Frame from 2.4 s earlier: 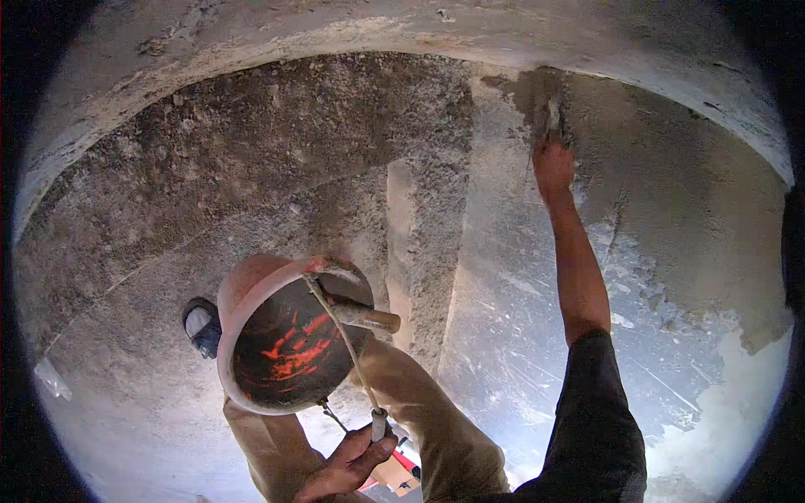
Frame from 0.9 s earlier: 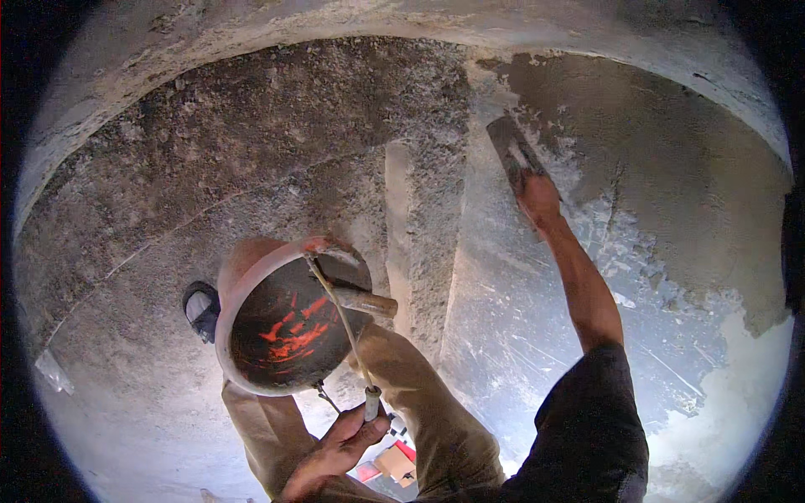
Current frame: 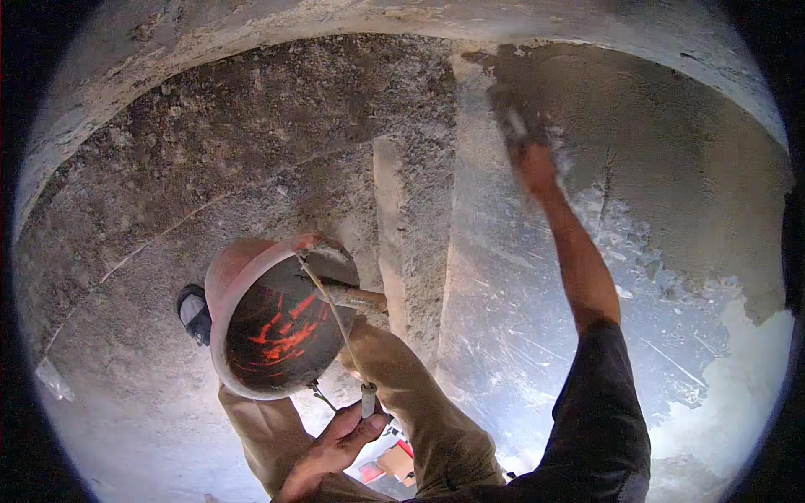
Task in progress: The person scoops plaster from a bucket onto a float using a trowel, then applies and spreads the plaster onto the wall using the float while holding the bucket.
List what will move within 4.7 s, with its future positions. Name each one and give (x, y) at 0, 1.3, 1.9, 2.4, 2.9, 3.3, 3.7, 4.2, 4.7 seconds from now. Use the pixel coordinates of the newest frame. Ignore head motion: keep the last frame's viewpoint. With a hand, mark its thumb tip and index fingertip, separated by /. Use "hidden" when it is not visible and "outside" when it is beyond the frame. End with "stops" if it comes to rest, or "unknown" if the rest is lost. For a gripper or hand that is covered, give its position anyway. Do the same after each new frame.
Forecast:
plaster bucket with handle: (283, 319) (278, 322) (296, 316) (292, 310) (279, 315) (267, 318) (271, 312) (269, 314) (267, 317)
rectangular plastering float: (519, 136) (503, 226) (489, 153) (556, 102) (520, 93) (516, 100) (567, 74) (576, 126) (528, 99)
left hand: (382, 421)/(383, 424) (379, 426)/(381, 427) (385, 421)/(384, 424) (389, 423)/(387, 425) (378, 427)/(379, 428) (375, 433)/(381, 422) (377, 427)/(379, 422) (376, 431)/(381, 419) (375, 437)/(375, 436)
right hand: (516, 146)/(524, 149) (505, 237)/(510, 232) (490, 163)/(496, 159) (548, 114)/(557, 115) (506, 106)/(515, 103) (511, 114)/(518, 112) (561, 87)/(569, 87) (568, 146)/(576, 148) (524, 116)/(535, 115)

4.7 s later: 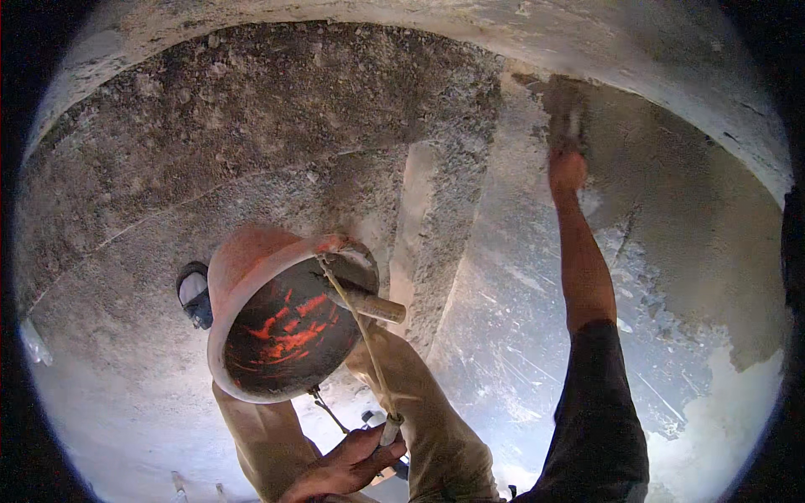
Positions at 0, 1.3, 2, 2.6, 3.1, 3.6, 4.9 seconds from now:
plaster bucket with handle: (293, 316) (305, 319) (364, 472) hidden hidden (659, 467) (662, 456)
rectangular plastering float: (567, 131) (511, 176) (516, 378) (594, 441) (579, 351) (497, 408) (546, 403)
left hand: (403, 448)/(398, 446) (400, 447)/(394, 441) outside unknown
right hand: (561, 147)/(570, 147) (510, 182)/(517, 179) (511, 371)/(512, 364) (594, 446)/(596, 436) (575, 364)/(578, 351) (510, 402)/(506, 394) (538, 419)/(536, 413)

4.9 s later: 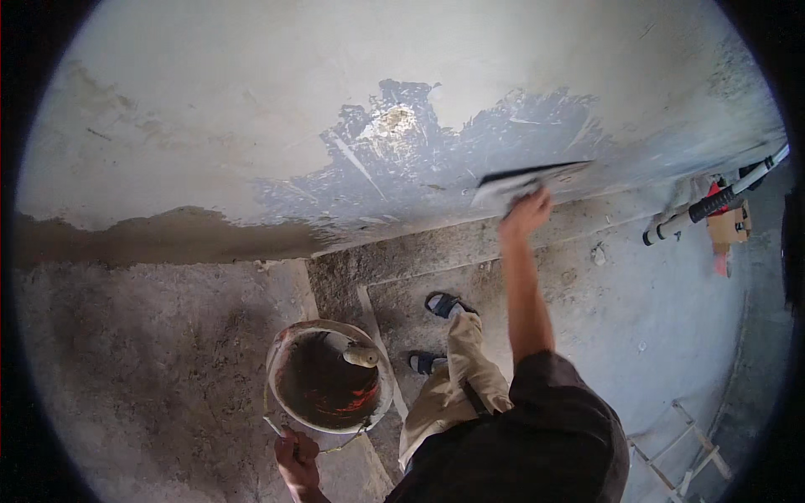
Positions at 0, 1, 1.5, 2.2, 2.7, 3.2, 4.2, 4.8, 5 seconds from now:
plaster bucket with handle: (330, 377) (349, 356) (346, 369) (275, 449) (282, 453) (279, 449) (266, 387) (289, 363) (304, 356)
rectangular plastering float: (522, 184) (506, 203) (501, 272) (401, 208) (145, 300) (350, 71) hidden hidden hidden
left hand: (285, 433)/(295, 447) (291, 397)/(300, 412) (294, 406)/(299, 420) (255, 436)/(265, 450) (256, 445)/(266, 457) (252, 426)/(264, 435) (260, 367)/(272, 370) (304, 362)/(298, 348) (320, 359)/(313, 344)
right hand: (544, 196)/(539, 194) (523, 203)/(514, 201) (501, 263)/(505, 258) (430, 258)/(401, 264) (181, 354)/(179, 281) (462, 211)/(499, 63) unknown

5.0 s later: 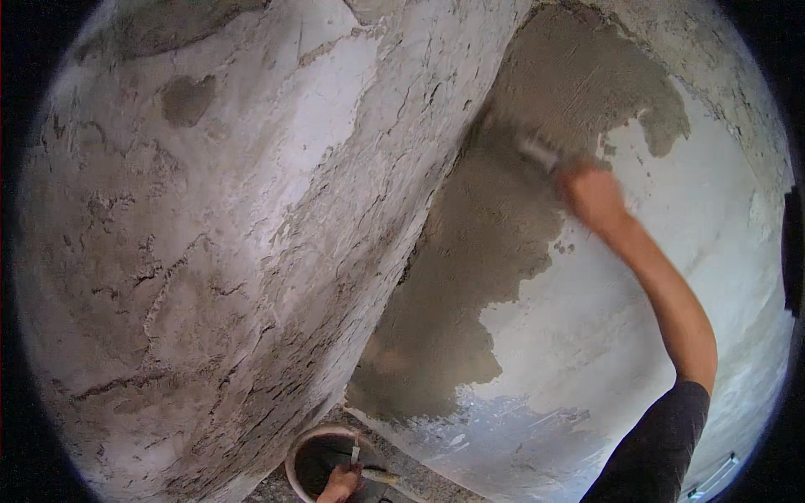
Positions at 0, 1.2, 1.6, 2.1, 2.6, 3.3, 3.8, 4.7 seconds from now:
plaster bucket with handle: (336, 467) (330, 475) (331, 482) (329, 486) (329, 493) (324, 500) outside outside
rectangular plastering float: (550, 160) (599, 100) (529, 258) (558, 186) (538, 220) (498, 252) (439, 353) (471, 338)
left hand: (350, 480)/(353, 467) (346, 481)/(345, 480) (345, 492)/(342, 482) (356, 497)/(353, 488) (351, 490)/(352, 498) outside outside outside
right hand: (571, 188)/(567, 178) (622, 128)/(617, 118) (543, 285)/(536, 275) (579, 220)/(574, 207) (551, 261)/(539, 242) (509, 294)/(502, 272) (448, 376)/(442, 364) (480, 368)/(473, 353)

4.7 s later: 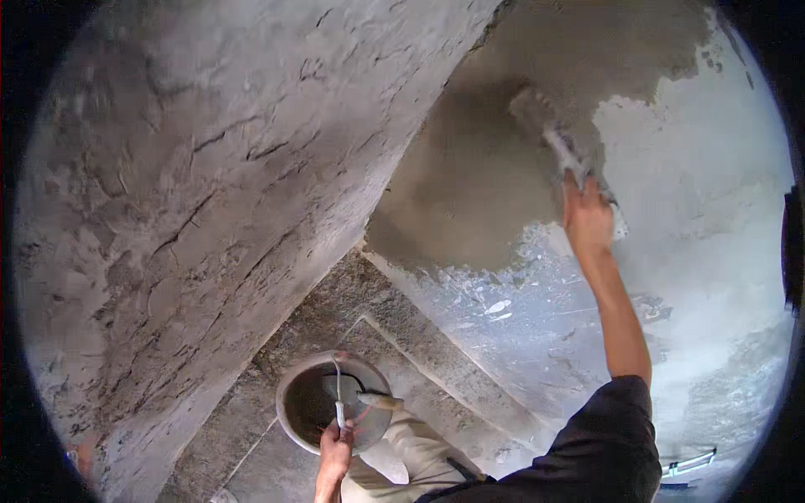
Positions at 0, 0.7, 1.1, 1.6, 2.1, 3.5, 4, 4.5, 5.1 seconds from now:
plaster bucket with handle: (333, 402) (310, 418) (314, 414) (312, 409) (308, 416) (305, 426) (304, 427) (313, 431) (305, 427)
rectangular plastering float: (567, 156) (502, 163) (446, 233) (437, 232) (435, 225) (451, 194) (444, 217) (451, 182) (432, 200)
left hand: (347, 420)/(354, 425) (333, 439)/(334, 433) (331, 441)/(334, 435) (333, 442)/(334, 446) (331, 445)/(331, 444) (327, 452)/(331, 448) (329, 454)/(333, 448) (334, 452)/(340, 451) (333, 457)/(331, 451)
right hand: (572, 202)/(567, 178) (510, 194)/(506, 171) (446, 254)/(441, 242) (432, 242)/(430, 232) (435, 240)/(433, 228) (432, 204)/(434, 202) (436, 226)/(436, 224) (430, 194)/(432, 191) (410, 212)/(414, 207)

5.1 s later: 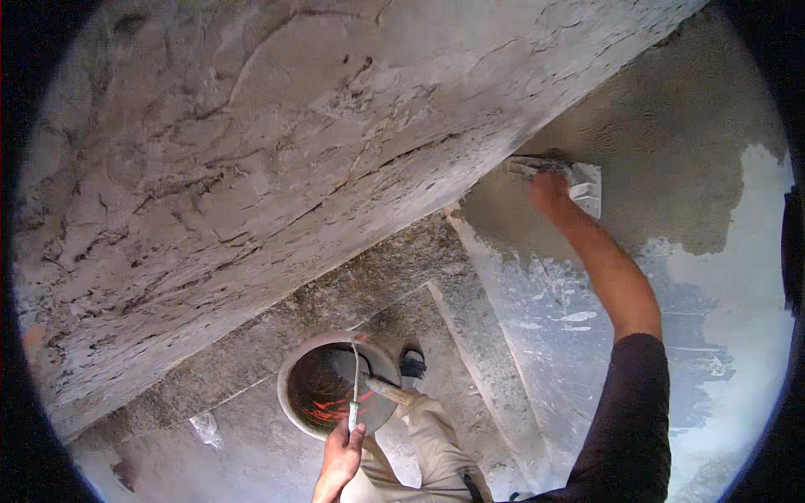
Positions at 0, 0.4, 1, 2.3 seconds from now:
plaster bucket with handle: (340, 386) (333, 415) (337, 424) outside
rectangular plastering float: (557, 181) (650, 125) hidden (483, 422)
left hand: (361, 429)/(359, 421) (351, 433)/(359, 434) (360, 429)/(367, 438) outside
right hand: (531, 185)/(536, 182) (641, 140)/(636, 133) unknown

